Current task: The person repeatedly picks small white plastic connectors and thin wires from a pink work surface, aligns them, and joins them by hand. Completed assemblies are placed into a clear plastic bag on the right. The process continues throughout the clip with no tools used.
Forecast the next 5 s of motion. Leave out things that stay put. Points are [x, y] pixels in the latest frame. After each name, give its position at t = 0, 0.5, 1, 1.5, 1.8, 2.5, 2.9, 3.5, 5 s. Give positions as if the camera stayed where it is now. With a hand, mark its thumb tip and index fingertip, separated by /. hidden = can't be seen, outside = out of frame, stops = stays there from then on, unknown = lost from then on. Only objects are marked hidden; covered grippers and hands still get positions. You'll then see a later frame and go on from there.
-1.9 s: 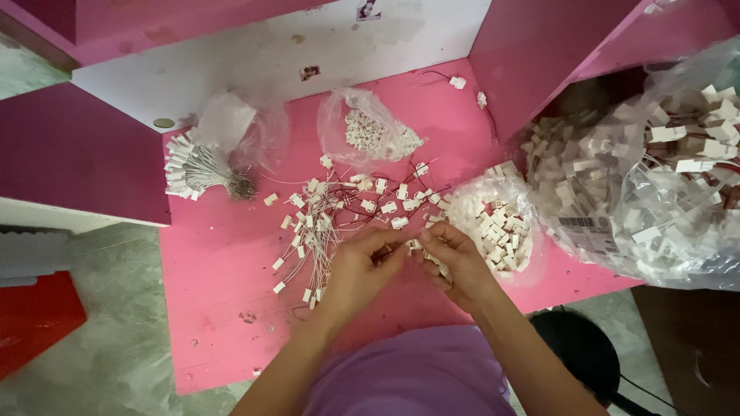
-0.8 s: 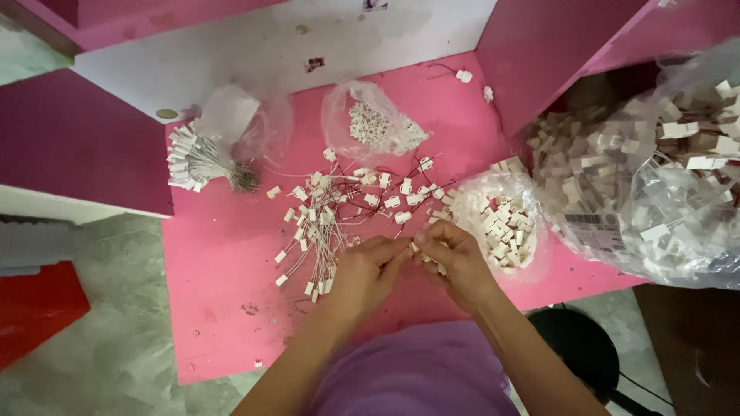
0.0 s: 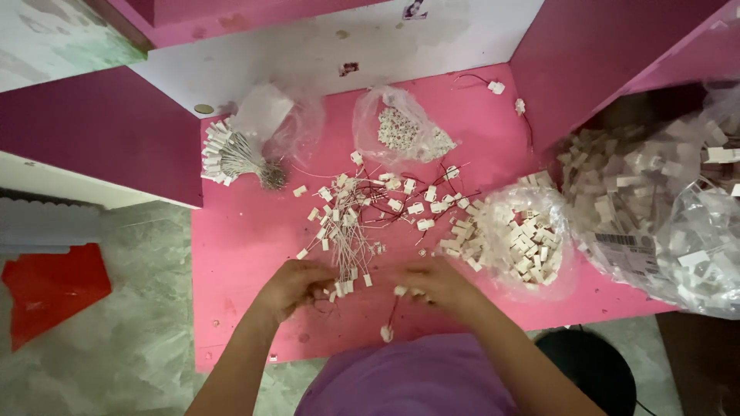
small white connector housing: [400, 291] [384, 304] [430, 258] [428, 261] [426, 261] [436, 255] [435, 264] [433, 256] [416, 274]
white plug with red and black wires: [387, 332] [378, 336] [398, 296] hidden hidden hidden [384, 297] hidden hidden
white two-wire lead with white plug: hidden [359, 263] [372, 310] [379, 304] [415, 253] [424, 264] [369, 299] [422, 263] hidden
left hand: [331, 272]/[335, 277] [349, 233]/[354, 234] [409, 268]/[413, 272] [407, 262]/[412, 263] [409, 266]/[406, 271] [409, 281]/[397, 286] [404, 274]/[394, 282] [409, 280]/[394, 283] [403, 279]/[402, 279]
right hand: [397, 274]/[395, 275] [380, 291]/[377, 293] [430, 242]/[424, 248] [429, 244]/[426, 256] [429, 244]/[428, 260] [445, 236]/[436, 252] [440, 244]/[433, 258] [437, 240]/[432, 255] [418, 263]/[415, 276]

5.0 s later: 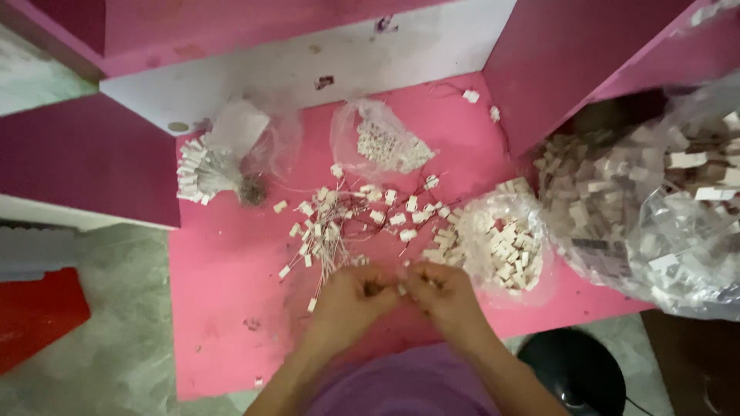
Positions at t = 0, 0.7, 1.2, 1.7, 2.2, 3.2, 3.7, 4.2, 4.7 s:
white plug with red and black wires: [407, 235] hidden hidden [398, 273] [383, 319] [372, 319] [371, 327] [360, 329] [359, 331]
left hand: [391, 294]/[390, 294] [430, 230]/[417, 221] [430, 230]/[430, 228] [397, 220]/[406, 222] [417, 251]/[428, 261] [405, 259]/[416, 266] [406, 269]/[415, 279] [406, 274]/[411, 282] [412, 285]/[412, 285]
right hand: [405, 276]/[404, 290] [429, 272]/[423, 281] [433, 244]/[424, 249] [405, 283]/[402, 282] [446, 237]/[438, 244] [449, 246]/[434, 256] [441, 260]/[429, 251] [440, 258]/[434, 257] [438, 251]/[440, 261]

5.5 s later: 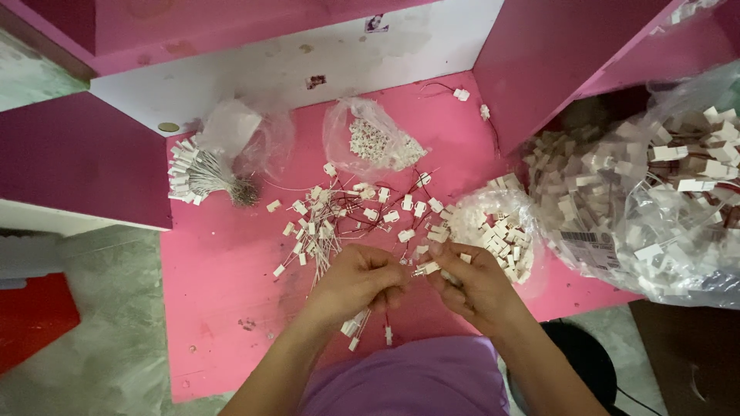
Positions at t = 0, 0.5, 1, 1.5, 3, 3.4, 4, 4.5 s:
white plug with red and black wires: [351, 327] [349, 327] [353, 329] hidden [381, 299] stops
small white connector housing: [431, 267] [427, 261] [415, 272] [404, 273] [430, 283] [420, 271] [429, 258] [438, 285]
left hand: [402, 274]/[403, 290] [395, 272]/[399, 286] [402, 277]/[402, 287] [391, 277]/[390, 281] [397, 266]/[389, 253] [410, 266]/[412, 245] [420, 272]/[420, 257] [335, 277]/[336, 267]
right hand: [439, 247]/[427, 262] [438, 242]/[421, 258] [423, 256]/[417, 273] [411, 255]/[406, 277] [429, 270]/[427, 281] [422, 259]/[413, 263] [437, 242]/[440, 261] [438, 271]/[442, 284]

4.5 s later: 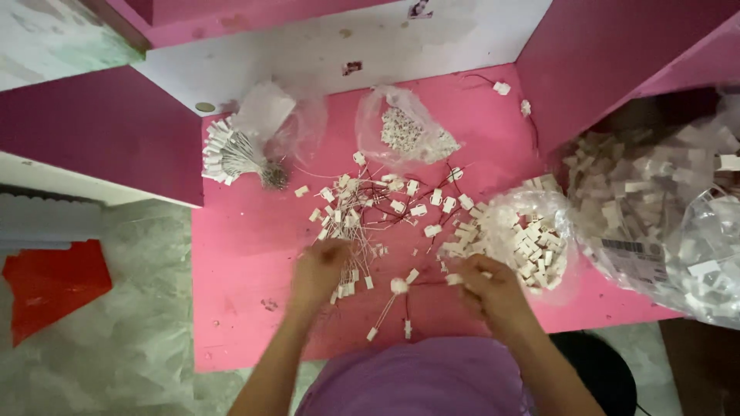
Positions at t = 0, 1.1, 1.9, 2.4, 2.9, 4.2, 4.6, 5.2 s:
white plug with red and black wires: [399, 285] [367, 296] hidden hidden hidden [411, 274] [430, 294] [422, 285]
small white connector housing: [454, 278] hidden [419, 258] [428, 256] [434, 255] [436, 264] [469, 280] [471, 280]
white two-wire lead with white plug: hidden [350, 310] [370, 301] [410, 255] [417, 266] [384, 291] [434, 294] [431, 291]
left hand: [350, 263]/[352, 253] [350, 268]/[360, 269] [398, 269]/[400, 272] [402, 266]/[404, 271] [404, 276]/[398, 286] [394, 250]/[404, 256] [406, 245]/[402, 240] [422, 234]/[423, 218]
right hand: [456, 265]/[459, 278] [361, 280]/[363, 295] [421, 237]/[413, 244] [434, 235]/[427, 253] [443, 232]/[427, 249] [445, 240]/[433, 258] [472, 261]/[467, 277] [474, 261]/[468, 277]

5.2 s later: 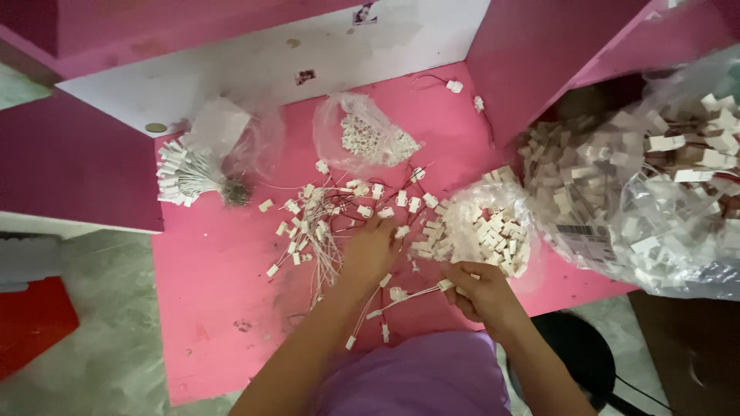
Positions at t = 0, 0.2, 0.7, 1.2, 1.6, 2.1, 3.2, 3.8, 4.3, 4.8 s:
white plug with red and black wires: [398, 294] [392, 297] hidden hidden hidden hidden hidden hidden [353, 305] hidden
small white connector housing: [445, 284] [438, 282] [423, 276] [428, 275] [428, 279] [420, 268] [398, 289] stops
white two-wire lead with white plug: [407, 299] [404, 296] [393, 286] [383, 298] [379, 294] [397, 274] hidden hidden hidden hidden
white plug with red and black wires: [401, 232] [401, 232] [401, 232] [401, 232] [401, 232] [401, 232] [403, 230] [412, 209] [414, 252] [394, 281]
left hand: [397, 242]/[396, 225] [388, 255]/[389, 242] [410, 260]/[415, 256] [419, 264]/[424, 253] [424, 269]/[425, 250] [405, 278]/[407, 257] [404, 243]/[396, 237] [413, 244]/[413, 245] [404, 239]/[409, 235] [384, 224]/[389, 222]
right hand: [447, 266]/[443, 282] [439, 265]/[439, 283] [428, 261]/[419, 267] [432, 260]/[423, 265] [436, 260]/[422, 266] [428, 253]/[426, 267] [424, 263]/[417, 278] [427, 250]/[419, 253] [427, 249]/[417, 255] [411, 281]/[409, 297]

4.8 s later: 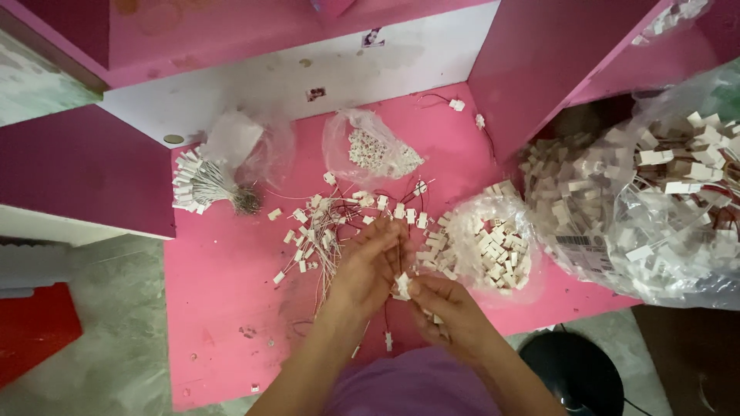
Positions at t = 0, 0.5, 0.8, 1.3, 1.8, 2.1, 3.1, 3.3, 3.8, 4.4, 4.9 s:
white plug with red and black wires: [401, 285] hidden hidden hidden hidden [373, 307] hidden hidden hidden [423, 302] [399, 310]
small white connector housing: hidden hidden hidden hidden [433, 265] [424, 273] [425, 278] [424, 274] [422, 275] [466, 286] [435, 291]
left hand: [393, 229]/[398, 227] [425, 265]/[421, 264] [426, 265]/[424, 265] [418, 268]/[414, 272] [409, 269]/[402, 272] [409, 276]/[403, 282] [407, 287]/[405, 290] [412, 283]/[410, 285] [413, 275]/[409, 278] [425, 281]/[423, 271] [412, 265]/[406, 260]
right hand: [418, 284]/[416, 300] [448, 246]/[438, 249] [444, 249]/[432, 250] [434, 252]/[424, 257] [439, 261]/[424, 242] [437, 267]/[434, 265] [433, 271]/[421, 275] [431, 266]/[421, 276] [432, 265]/[421, 272] [471, 274]/[463, 282] [436, 277]/[429, 284]

